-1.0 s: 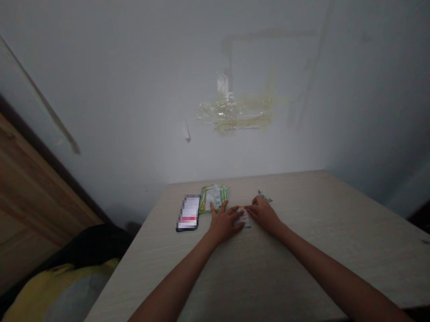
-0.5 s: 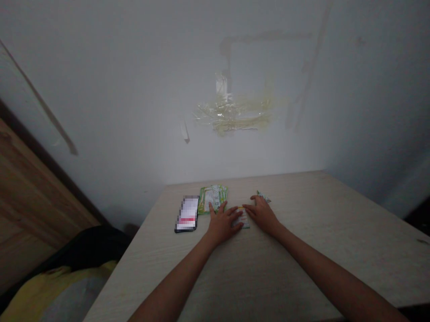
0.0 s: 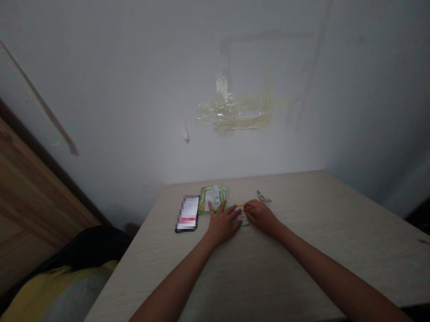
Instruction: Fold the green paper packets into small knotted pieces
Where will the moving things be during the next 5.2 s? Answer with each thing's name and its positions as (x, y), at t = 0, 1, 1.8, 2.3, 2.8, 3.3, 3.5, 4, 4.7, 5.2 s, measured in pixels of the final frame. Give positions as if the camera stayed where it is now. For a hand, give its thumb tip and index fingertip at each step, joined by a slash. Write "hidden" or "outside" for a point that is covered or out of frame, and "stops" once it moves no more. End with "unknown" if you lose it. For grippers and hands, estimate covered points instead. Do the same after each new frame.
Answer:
right hand: (247, 212)/(244, 214) (253, 226)/(250, 231) (251, 217)/(246, 219) (251, 219)/(246, 219) (248, 213)/(246, 212) (247, 210)/(243, 206) (246, 208)/(243, 205) (247, 208)/(242, 204) (246, 212)/(243, 214) (248, 216)/(247, 220)

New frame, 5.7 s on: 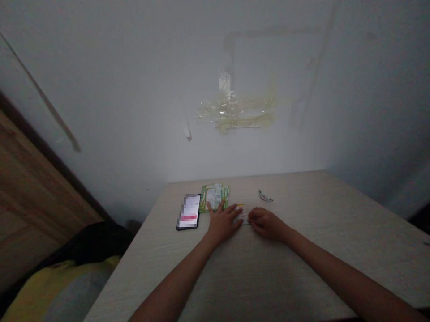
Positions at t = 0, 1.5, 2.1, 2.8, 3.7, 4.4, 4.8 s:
right hand: (254, 224)/(250, 228) (251, 222)/(246, 222) (253, 226)/(255, 230) (254, 228)/(257, 234) (253, 221)/(250, 222) (248, 211)/(247, 211) (246, 207)/(244, 205)

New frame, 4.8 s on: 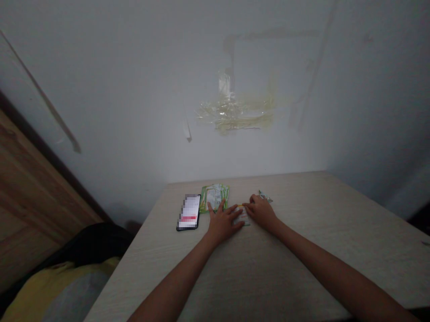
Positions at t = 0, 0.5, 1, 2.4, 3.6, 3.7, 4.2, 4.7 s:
right hand: (246, 207)/(244, 206) (247, 209)/(244, 207) (248, 213)/(247, 216) (253, 224)/(250, 229) (250, 225)/(244, 218) (251, 223)/(245, 218) (253, 221)/(247, 218) (249, 221)/(246, 219)

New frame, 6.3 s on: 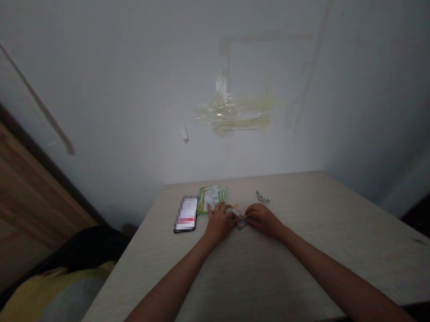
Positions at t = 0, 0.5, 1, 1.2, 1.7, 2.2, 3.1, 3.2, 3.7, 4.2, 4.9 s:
left hand: (237, 221)/(237, 217) (236, 221)/(230, 202) (235, 221)/(239, 214) (237, 221)/(238, 214) (241, 228)/(240, 215) (241, 227)/(240, 217) (237, 217)/(240, 215) (237, 217)/(239, 213) (236, 216)/(239, 212) (239, 220)/(241, 219) (240, 220)/(243, 216)
right hand: (247, 220)/(246, 220) (255, 213)/(245, 204) (253, 215)/(248, 215) (253, 217)/(246, 214) (251, 225)/(244, 216) (250, 226)/(244, 216) (250, 217)/(247, 215) (250, 216)/(247, 214) (250, 214)/(245, 205) (251, 213)/(246, 205) (250, 214)/(246, 213)

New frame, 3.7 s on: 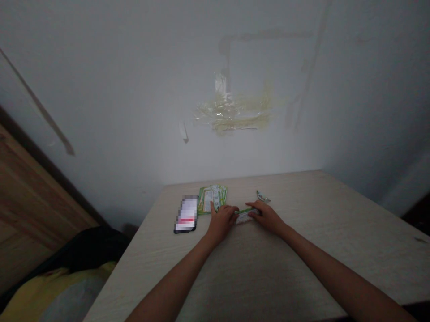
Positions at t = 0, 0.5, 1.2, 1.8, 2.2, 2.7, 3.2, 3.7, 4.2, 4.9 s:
left hand: (237, 216)/(239, 211) (240, 219)/(241, 219) (240, 219)/(243, 215) (243, 222)/(246, 218) (241, 221)/(243, 220) (238, 218)/(239, 217) stops
right hand: (250, 214)/(246, 204) (252, 212)/(246, 204) (250, 214)/(247, 213) (249, 215)/(244, 209) (249, 215)/(243, 209) (248, 217)/(241, 213) stops

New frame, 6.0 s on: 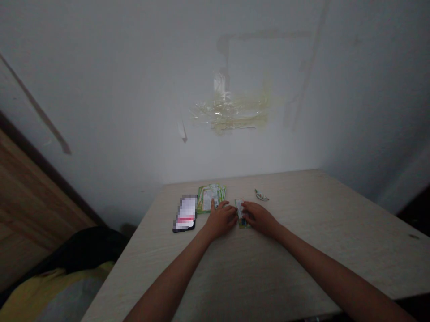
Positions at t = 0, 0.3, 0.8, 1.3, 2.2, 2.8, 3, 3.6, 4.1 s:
right hand: (245, 217)/(241, 210) (245, 218)/(241, 212) (246, 217)/(242, 212) (246, 218)/(241, 212) (249, 213)/(244, 211) (249, 214)/(246, 214) (249, 215)/(246, 216) (252, 222)/(246, 220) (254, 229)/(250, 229)

